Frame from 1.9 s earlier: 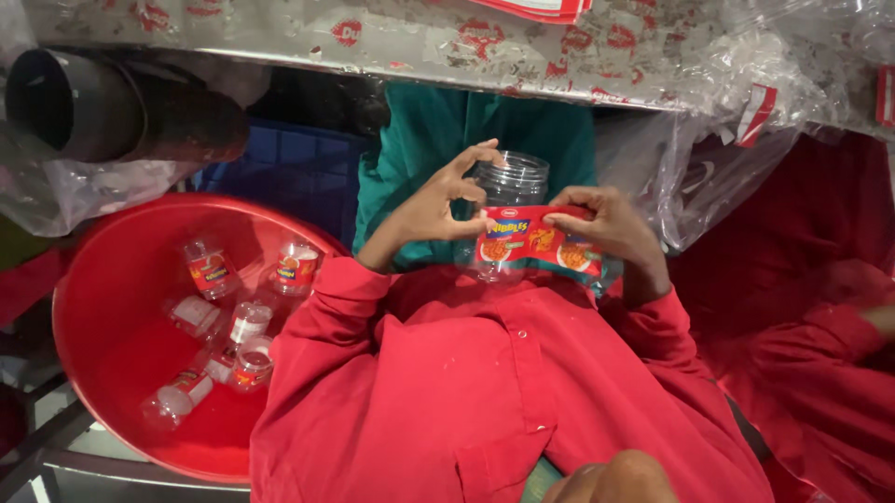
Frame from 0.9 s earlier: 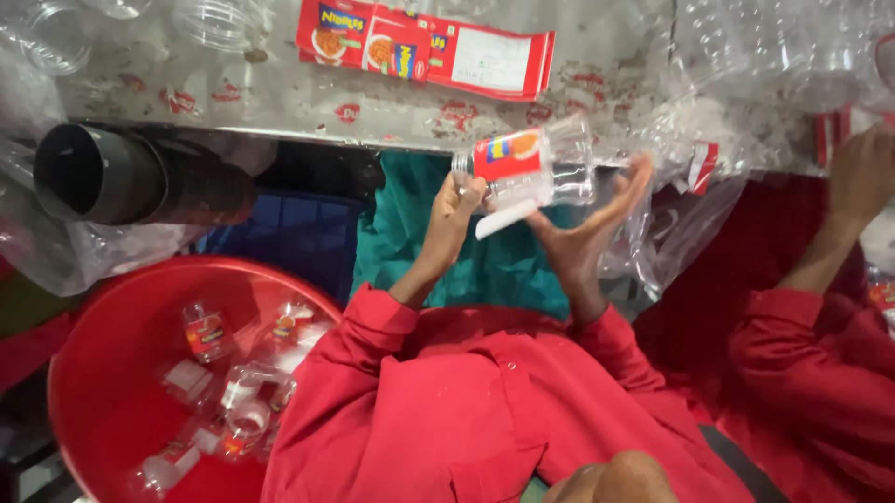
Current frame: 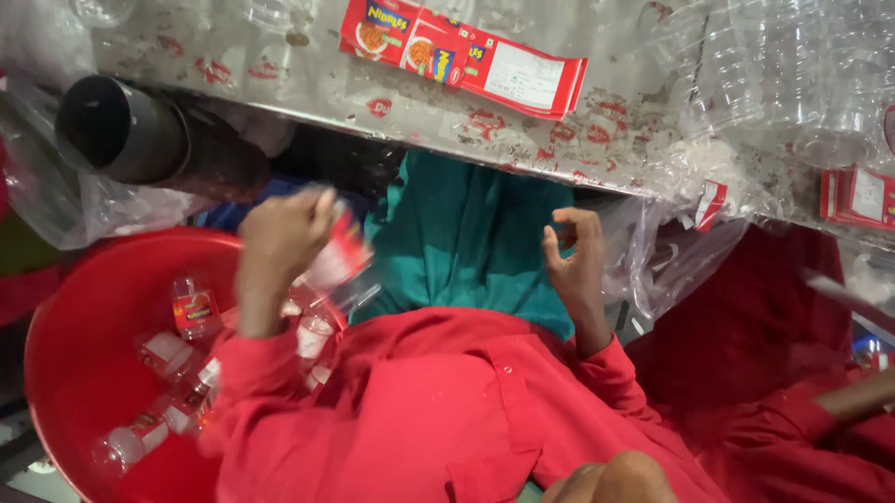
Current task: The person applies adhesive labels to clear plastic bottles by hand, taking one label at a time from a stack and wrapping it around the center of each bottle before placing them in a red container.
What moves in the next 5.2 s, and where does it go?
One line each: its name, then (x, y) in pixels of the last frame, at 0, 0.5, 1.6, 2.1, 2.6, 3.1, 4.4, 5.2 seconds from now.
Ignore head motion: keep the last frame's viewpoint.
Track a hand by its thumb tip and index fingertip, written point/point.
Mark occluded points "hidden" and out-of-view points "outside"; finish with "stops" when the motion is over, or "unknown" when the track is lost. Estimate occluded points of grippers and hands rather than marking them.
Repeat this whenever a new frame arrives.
red noodle label: (463, 59) (463, 59) (666, 231) (507, 211) (537, 214) (415, 180) (530, 225) (736, 265)
left hand: (335, 203)/(325, 215) (527, 129)/(545, 77) (625, 255)/(639, 240) (519, 207)/(522, 202) (517, 198)/(520, 192) (350, 115)/(306, 89) (515, 211)/(518, 207) (746, 78)/(760, 77)
right hand: (549, 229)/(559, 216) (540, 244)/(541, 234) (532, 126)/(540, 112) (526, 218)/(530, 198) (628, 181)/(621, 180) (497, 245)/(497, 239) (688, 233)/(701, 233) (740, 259)/(733, 260)

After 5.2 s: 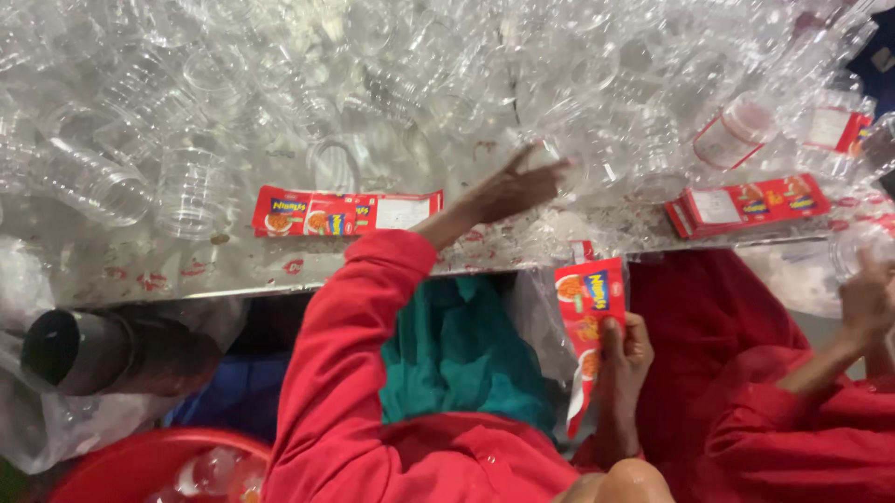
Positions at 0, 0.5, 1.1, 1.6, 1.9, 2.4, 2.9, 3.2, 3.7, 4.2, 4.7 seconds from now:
red noodle label: (590, 328) (527, 366) (477, 385) (446, 311) (446, 313) (361, 352) hidden hidden hidden hidden hidden
clear plastic bottle: (562, 156) (434, 372) (444, 379) (456, 301) (451, 312) (361, 352) hidden hidden hidden hidden hidden
left hand: (546, 191)/(554, 188) (429, 359)/(412, 343) (427, 385)/(412, 380) (420, 322)/(419, 325) (420, 329)/(420, 325) (337, 357)/(335, 354) outside outside outside (448, 257)/(448, 199) (427, 240)/(424, 233)
right hand: (610, 319)/(606, 321) (540, 346)/(541, 348) (485, 367)/(488, 360) (454, 340)/(493, 285) (446, 350)/(451, 337) (453, 334)/(465, 314) (464, 341)/(466, 330) (476, 342)/(478, 331) (469, 351)/(470, 341) (465, 348)/(465, 340) (443, 281)/(446, 266)

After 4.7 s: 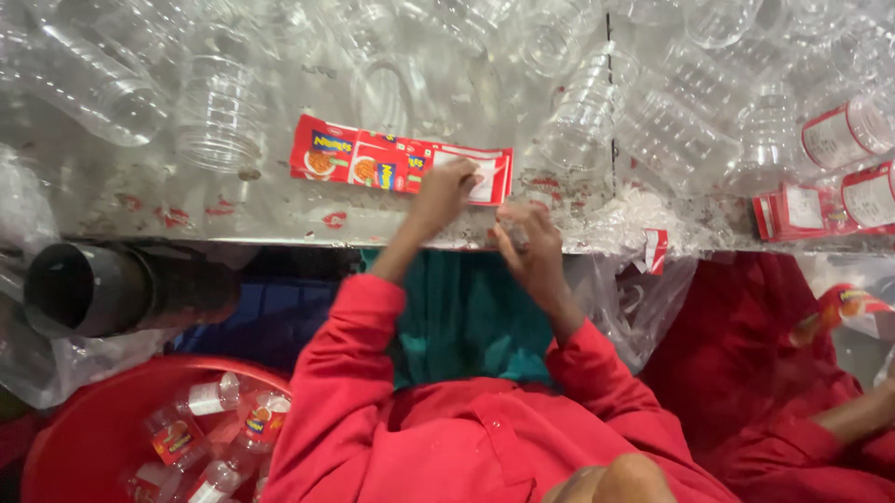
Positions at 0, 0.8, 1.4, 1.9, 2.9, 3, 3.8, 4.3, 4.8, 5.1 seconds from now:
red noodle label: (401, 163) (613, 278) (481, 318) (504, 288) (438, 325) (429, 323) (471, 320) (483, 283) (588, 300) (525, 349)
clear plastic bottle: (221, 112) (221, 112) (221, 112) (221, 112) (221, 112) (221, 112) (221, 112) (221, 112) (408, 298) (448, 343)
left hand: (481, 184)/(479, 176) (589, 312)/(598, 304) (485, 286)/(480, 288) (476, 281)/(477, 275) (486, 300)/(489, 291) (485, 298)/(485, 289) (461, 298)/(467, 290) (276, 179)/(269, 160) (387, 279)/(370, 269) (451, 345)/(432, 332)
right hand: (498, 231)/(505, 215) (475, 202)/(483, 188) (489, 289)/(491, 278) (573, 254)/(577, 249) (501, 298)/(505, 290) (500, 292)/(501, 287) (617, 285)/(628, 278) (510, 277)/(506, 273) (612, 284)/(610, 295) (533, 329)/(531, 326)

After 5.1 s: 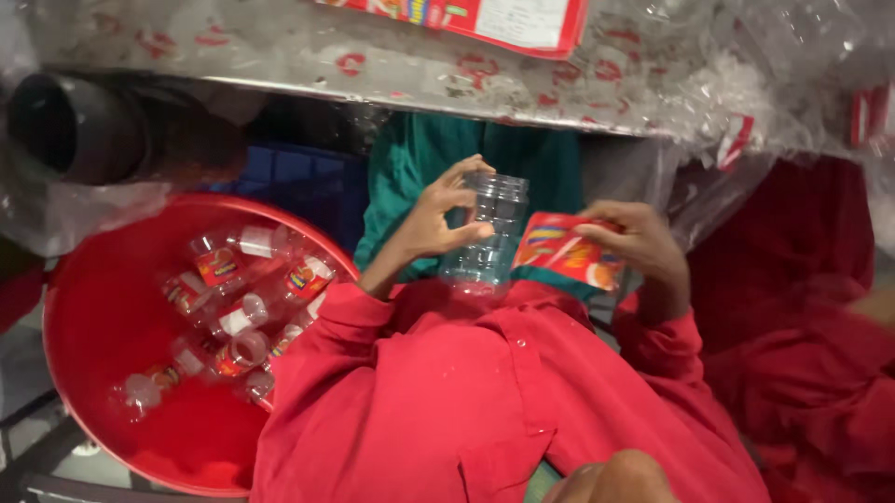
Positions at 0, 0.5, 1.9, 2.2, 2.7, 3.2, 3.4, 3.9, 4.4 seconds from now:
red noodle label: (573, 251) (528, 250) (519, 167) (533, 176) (539, 128) (531, 46) (544, 51) (535, 45) (523, 74)
clear plastic bottle: (487, 233) (506, 239) (517, 176) (522, 199) (560, 153) (587, 78) (606, 83) (593, 72) (531, 100)
left hand: (489, 236)/(470, 218) (474, 231)/(462, 229) (485, 150)/(480, 166) (510, 191)/(491, 193) (467, 111)/(472, 119) (457, 26)/(478, 40) (461, 27)/(480, 35) (466, 45)/(477, 41) (458, 51)/(465, 55)
right hand: (582, 229)/(580, 225) (550, 235)/(552, 229) (491, 234)/(513, 200) (535, 205)/(555, 142) (582, 224)/(582, 113) (613, 141)/(686, 84) (630, 135)/(659, 115) (609, 111)/(633, 103) (606, 113)/(603, 121)

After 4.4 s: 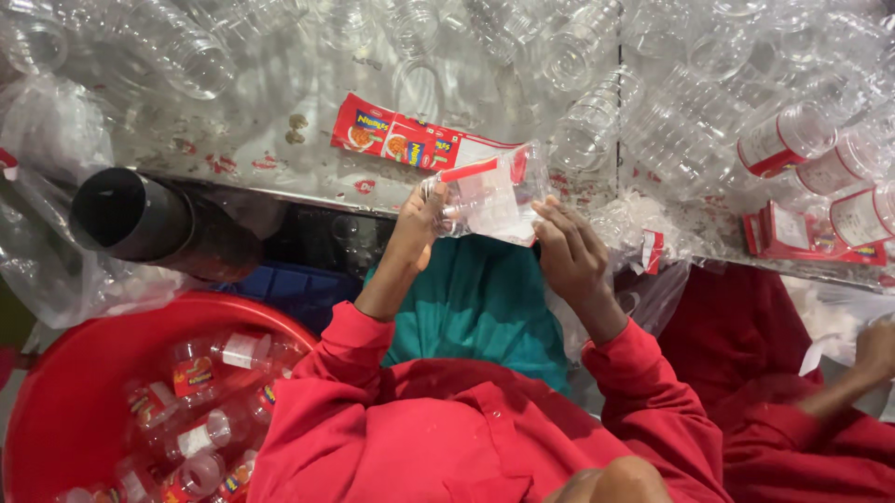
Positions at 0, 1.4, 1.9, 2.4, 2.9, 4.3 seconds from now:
red noodle label: (487, 198) (508, 244) (315, 312) hidden hidden hidden
clear plastic bottle: (487, 196) (502, 242) (315, 317) hidden hidden hidden
red noodle label: (427, 144) (427, 144) (427, 144) (427, 144) (478, 142) (531, 297)
left hand: (440, 186)/(445, 189) (485, 246)/(478, 240) (326, 271)/(310, 276) (501, 195)/(514, 146) (533, 143)/(538, 129) (517, 286)/(523, 282)
right hand: (544, 219)/(543, 224) (529, 236)/(554, 224) (533, 256)/(549, 231) (533, 277)/(536, 267) (590, 270)/(597, 259) (571, 275)/(569, 276)

